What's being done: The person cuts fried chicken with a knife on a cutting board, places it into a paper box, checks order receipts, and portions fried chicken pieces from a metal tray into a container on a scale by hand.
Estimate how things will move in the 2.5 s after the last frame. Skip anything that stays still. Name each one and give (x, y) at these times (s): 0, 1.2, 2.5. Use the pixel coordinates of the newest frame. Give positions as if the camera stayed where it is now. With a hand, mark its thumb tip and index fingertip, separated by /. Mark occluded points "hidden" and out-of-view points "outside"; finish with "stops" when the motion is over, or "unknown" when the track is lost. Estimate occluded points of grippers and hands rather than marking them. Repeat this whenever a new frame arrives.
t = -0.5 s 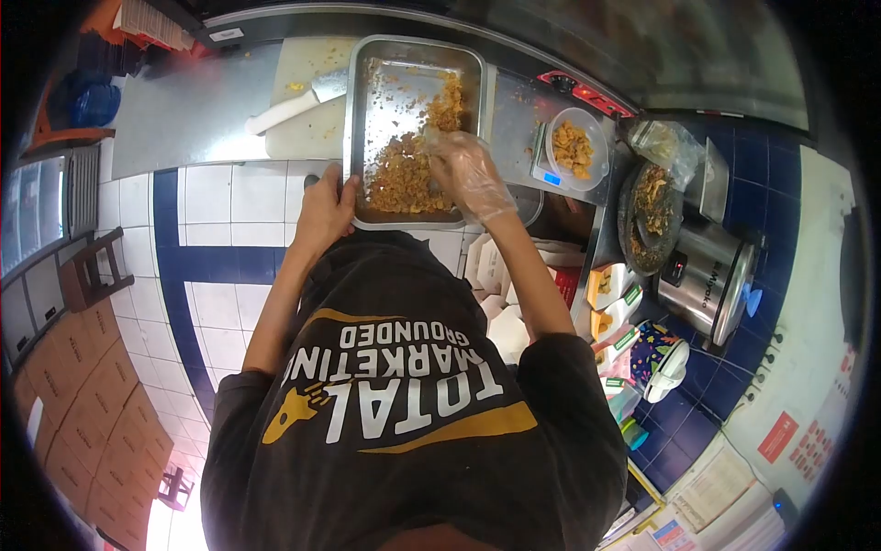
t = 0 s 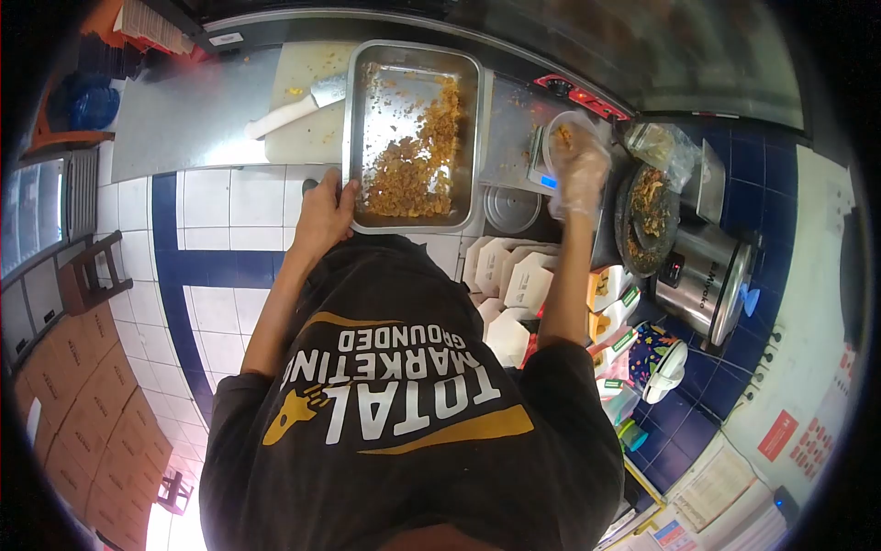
right hand: (550, 139)/(562, 125) (445, 178)/(442, 168) (416, 176)/(426, 167)

